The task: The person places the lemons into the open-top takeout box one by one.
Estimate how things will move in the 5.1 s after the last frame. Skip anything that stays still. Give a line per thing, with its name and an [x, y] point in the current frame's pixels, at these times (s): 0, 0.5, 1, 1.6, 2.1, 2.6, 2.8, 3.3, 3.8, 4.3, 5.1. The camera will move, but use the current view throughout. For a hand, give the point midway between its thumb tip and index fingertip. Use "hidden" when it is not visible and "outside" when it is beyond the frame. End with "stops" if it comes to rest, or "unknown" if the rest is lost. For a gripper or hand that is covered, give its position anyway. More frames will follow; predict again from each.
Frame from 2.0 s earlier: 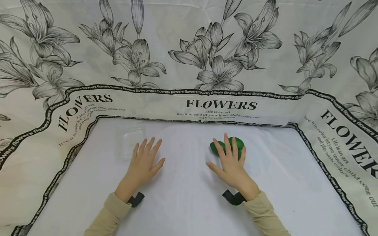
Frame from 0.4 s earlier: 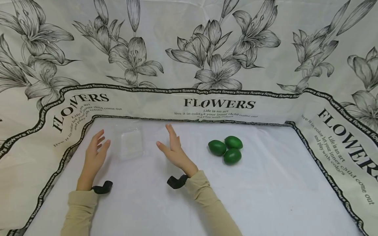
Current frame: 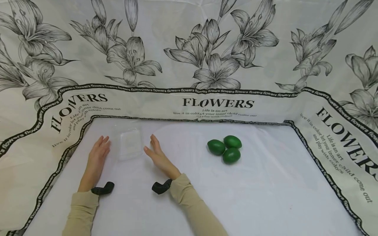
clear plastic takeout box: [129, 142] [129, 142] [130, 142] [131, 142] [134, 142] [142, 144] [146, 144] [159, 146] [168, 146] [177, 148] [180, 148]
left hand: [112, 139] [116, 142] [120, 143] [124, 145] [128, 146] [135, 147] [141, 147] [152, 149] [162, 149] [170, 150] [172, 150]
right hand: [155, 140] [155, 144] [152, 146] [151, 148] [153, 149] [161, 151] [166, 151] [178, 154] [188, 156] [197, 157] [200, 158]

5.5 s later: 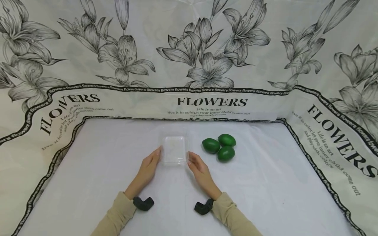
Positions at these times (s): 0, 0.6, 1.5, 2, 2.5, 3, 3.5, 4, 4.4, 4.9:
green lemon: [226, 154] [226, 154] [226, 154] [226, 154] [226, 154] [226, 153] [228, 152] [229, 149] [225, 143] [216, 137]
right hand: [194, 157] [200, 155] [236, 146] [232, 147] [229, 150] [229, 150] [231, 149] [233, 146] [230, 141] [220, 133]

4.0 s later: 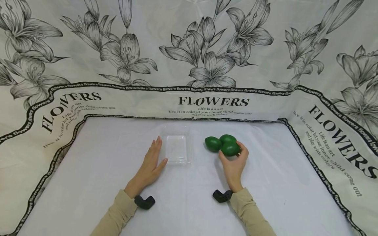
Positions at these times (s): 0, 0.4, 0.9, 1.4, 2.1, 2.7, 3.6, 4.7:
green lemon: [230, 149] [227, 143] [218, 136] [203, 129] [180, 125] [172, 133] [171, 136] [174, 140]
right hand: [234, 146] [232, 141] [221, 133] [206, 126] [183, 123] [176, 131] stops

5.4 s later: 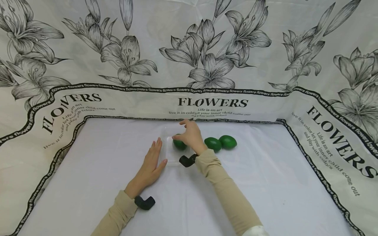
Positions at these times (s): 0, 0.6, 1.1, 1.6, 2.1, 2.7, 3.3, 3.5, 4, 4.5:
green lemon: [213, 144] [213, 144] [213, 144] [213, 144] [213, 144] [212, 144] [208, 148] [207, 149] [207, 146] [202, 138]
right hand: [182, 130] [191, 121] [205, 119] [222, 130] [223, 141] [219, 143] [215, 145] [213, 146] [213, 144] [207, 137]

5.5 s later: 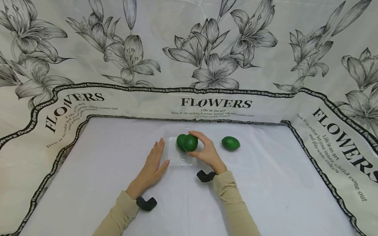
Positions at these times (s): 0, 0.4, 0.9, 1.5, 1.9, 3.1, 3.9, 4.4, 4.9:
green lemon: [190, 143] [187, 145] [185, 146] stops
right hand: [194, 143] [192, 145] [190, 144] [191, 144] [192, 144] [189, 147] [187, 144] [186, 145] [187, 141]

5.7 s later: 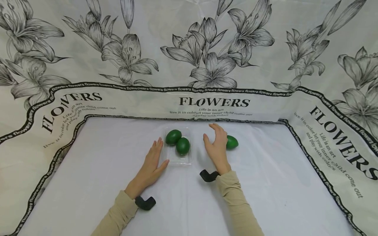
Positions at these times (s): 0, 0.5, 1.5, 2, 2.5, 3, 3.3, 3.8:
green lemon: [230, 142] [230, 142] [227, 140] [226, 139] [226, 139] [223, 139] [221, 137] [213, 134]
right hand: [212, 130] [236, 133] [233, 136] [230, 134] [231, 135] [228, 135] [225, 133] [217, 131]

